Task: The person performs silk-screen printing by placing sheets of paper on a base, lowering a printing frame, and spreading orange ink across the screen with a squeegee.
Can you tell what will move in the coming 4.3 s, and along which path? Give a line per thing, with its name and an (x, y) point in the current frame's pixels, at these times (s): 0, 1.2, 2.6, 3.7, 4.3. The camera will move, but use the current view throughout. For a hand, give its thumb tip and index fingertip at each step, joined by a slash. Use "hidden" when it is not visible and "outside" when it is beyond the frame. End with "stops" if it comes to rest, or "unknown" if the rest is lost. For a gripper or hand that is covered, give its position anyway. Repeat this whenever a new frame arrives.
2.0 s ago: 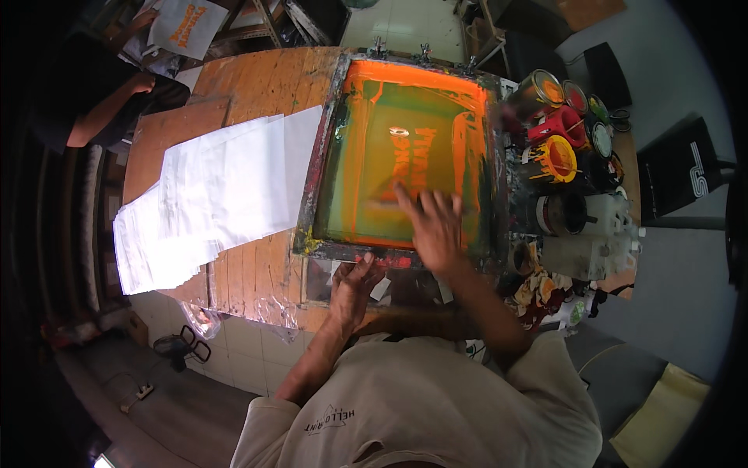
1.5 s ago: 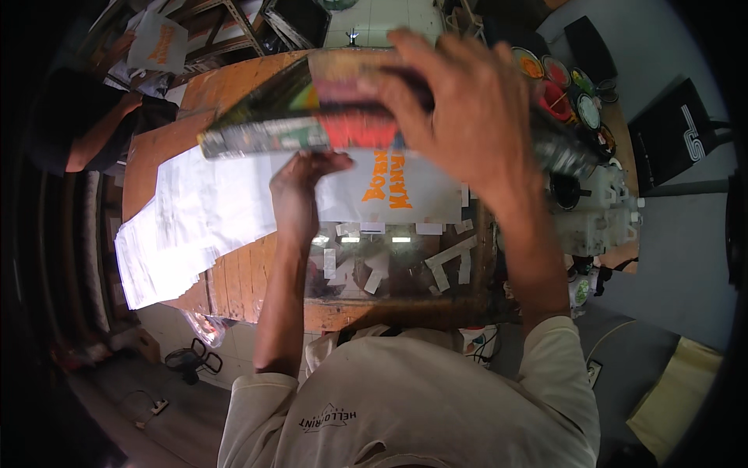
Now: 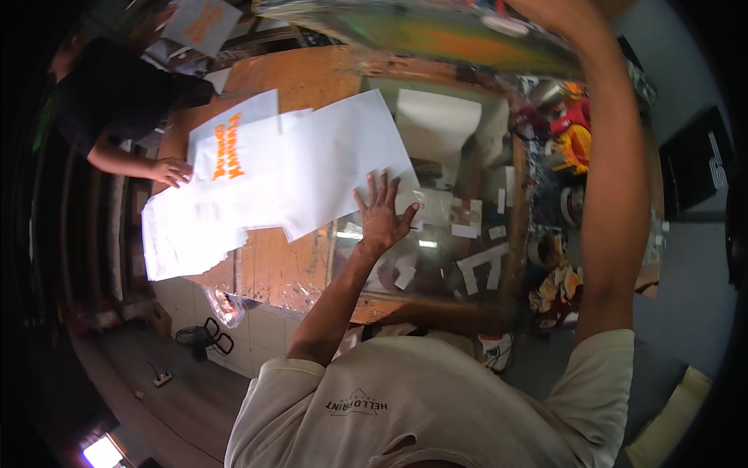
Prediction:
silk-screen printing frame: (432, 29) (435, 45) (521, 77) (388, 40) (431, 154)
white sheet: (348, 158) (438, 163) (426, 168) (433, 165) hidden
left hand: (411, 207)/(391, 180) (456, 252)/(443, 219) (460, 255)/(450, 222) (447, 253)/(448, 222) (376, 245)/(394, 243)
right hand: outside (473, 19)/(474, 29) (477, 16)/(473, 26) outside (430, 218)/(421, 186)

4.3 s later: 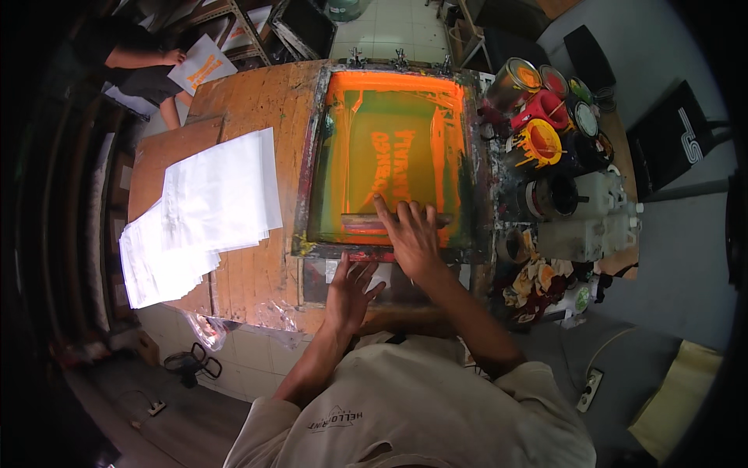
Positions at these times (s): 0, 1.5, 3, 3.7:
silk-screen printing frame: (392, 161) (386, 162) hidden (379, 46)
wooden squeegee: (395, 221) (396, 130) hidden hidden
white sheet: hidden hidden (247, 160) (208, 78)
left hand: (342, 256)/(361, 253) (351, 257)/(357, 264) (204, 182)/(191, 175) (309, 228)/(300, 224)
right hand: (394, 226)/(381, 195) (399, 135)/(381, 114) unknown

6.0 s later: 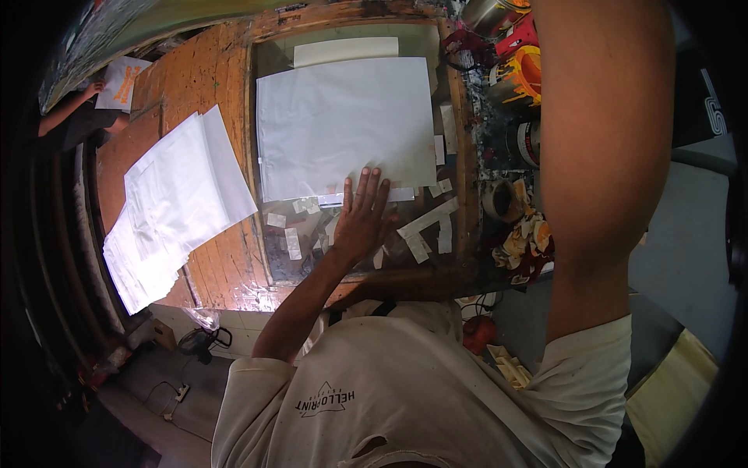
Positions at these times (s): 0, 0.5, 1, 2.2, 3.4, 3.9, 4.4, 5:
silk-screen printing frame: hidden hidden hidden (343, 106) (289, 109) (176, 26) outside outside
wooden squeegee: hidden hidden hidden (343, 66) (305, 177) hidden hidden hidden
white sheet: (346, 129) (346, 129) (348, 128) hidden hidden (341, 130) (180, 169) (104, 88)
left hand: (396, 217)/(385, 181) (401, 218)/(391, 181) (338, 190)/(318, 157) (311, 227)/(326, 231) (268, 230)/(278, 218) (283, 141)/(271, 144) (208, 192)/(195, 191) (337, 185)/(315, 157)

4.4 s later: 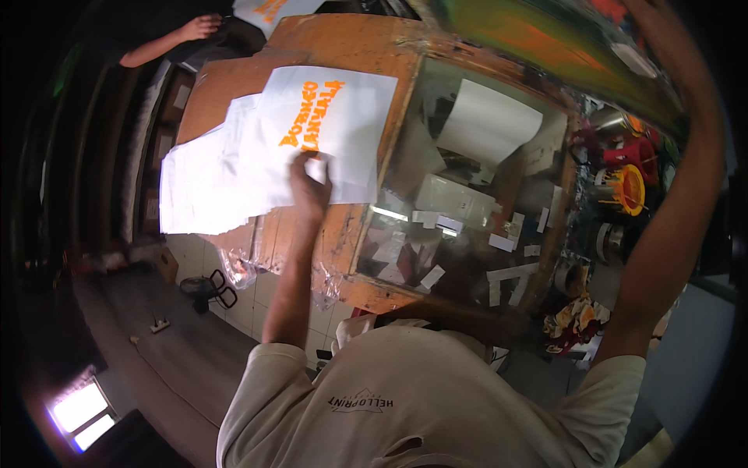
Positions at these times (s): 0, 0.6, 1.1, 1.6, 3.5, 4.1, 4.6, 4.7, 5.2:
silk-screen printing frame: (561, 41) (535, 38) outside outside (411, 9) (483, 152) stops
wooden squeegee: hidden hidden hidden hidden hidden (475, 213) (488, 155) (494, 128) (489, 174)
white sheet: (320, 126) (281, 3) stops
white sheet: hidden (428, 201) (589, 186) (562, 179) (569, 229) hidden hidden hidden hidden
left hand: (329, 161)/(317, 153) (452, 213)/(443, 180) (499, 247)/(498, 207) (490, 259)/(490, 223) (475, 269)/(479, 237) (414, 233)/(428, 238) (412, 236)/(424, 245) stops
right hand: outside outside/(592, 7) (603, 28)/(601, 42) (603, 36)/(597, 45) outside/(598, 11) (473, 218)/(471, 186) (489, 160)/(481, 126) (495, 131)/(487, 97) (488, 189)/(484, 149)

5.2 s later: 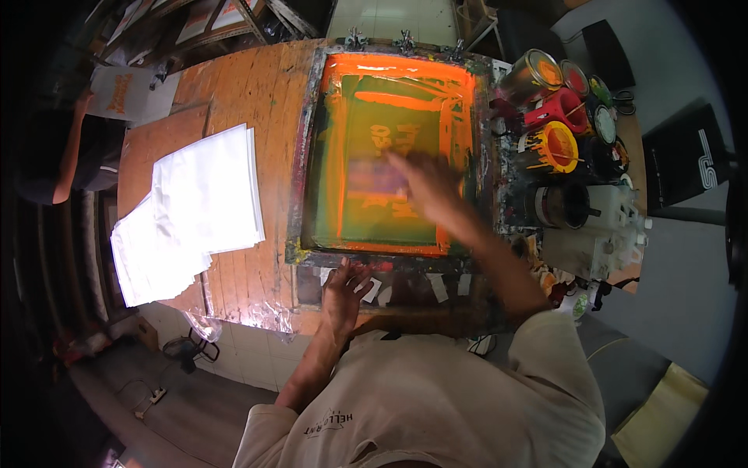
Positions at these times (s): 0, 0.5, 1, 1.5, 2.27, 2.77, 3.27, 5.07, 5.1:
silk-screen printing frame: (395, 154) (410, 126) (386, 24) (441, 16) (450, 18) (327, 27) hidden (481, 56) (409, 47)
white sheet: hidden hidden (410, 162) (178, 44) stops
white sheet: hidden hidden hidden hidden (270, 194) (384, 168) (389, 171) (399, 170) (404, 169)
left hand: (341, 260)/(355, 266) (311, 230)/(329, 219) (319, 172)/(312, 174) (258, 221)/(233, 209) (327, 216)/(315, 202) (435, 231)/(431, 197) (425, 259)/(419, 225) (430, 257)/(426, 223) (426, 254)/(421, 219)
right hand: (403, 191)/(388, 152) (388, 190)/(414, 120) outside outside outside outside unknown

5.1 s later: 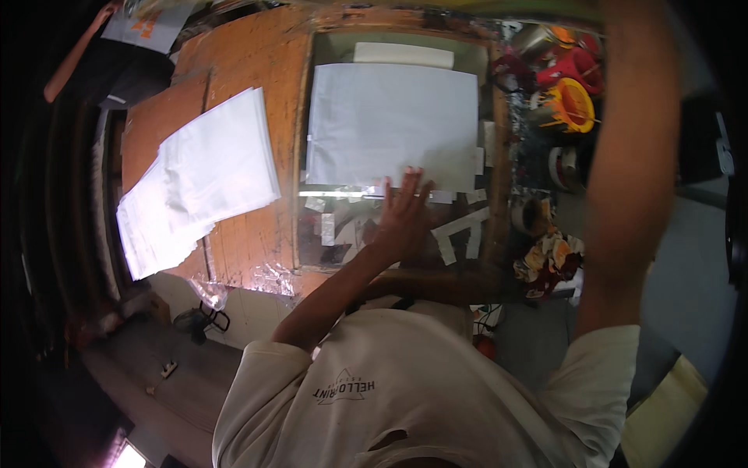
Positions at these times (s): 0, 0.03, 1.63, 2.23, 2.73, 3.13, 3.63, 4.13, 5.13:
silk-screen printing frame: (467, 6) (395, 2) (385, 112) (388, 111) (383, 113) (381, 113) (376, 85) outside outside
wooden squeegee: hidden hidden (398, 179) (391, 84) (393, 28) (389, 119) (374, 119) hidden hidden
white sheet: (393, 126) (398, 124) hidden hidden hidden hidden hidden (390, 126) (145, 148)
left hand: (432, 215)/(426, 180) (427, 212)/(419, 175) (354, 219)/(364, 217) (350, 220)/(362, 224) (350, 228)/(362, 233) (356, 223)/(363, 225) (319, 187)/(332, 177) (322, 131)/(312, 135) (278, 198)/(276, 198)
right hand: outside outside (400, 183)/(380, 153) (392, 88)/(373, 60) (397, 35)/(377, 11) (390, 126)/(369, 103) (352, 137)/(363, 72) outside outside

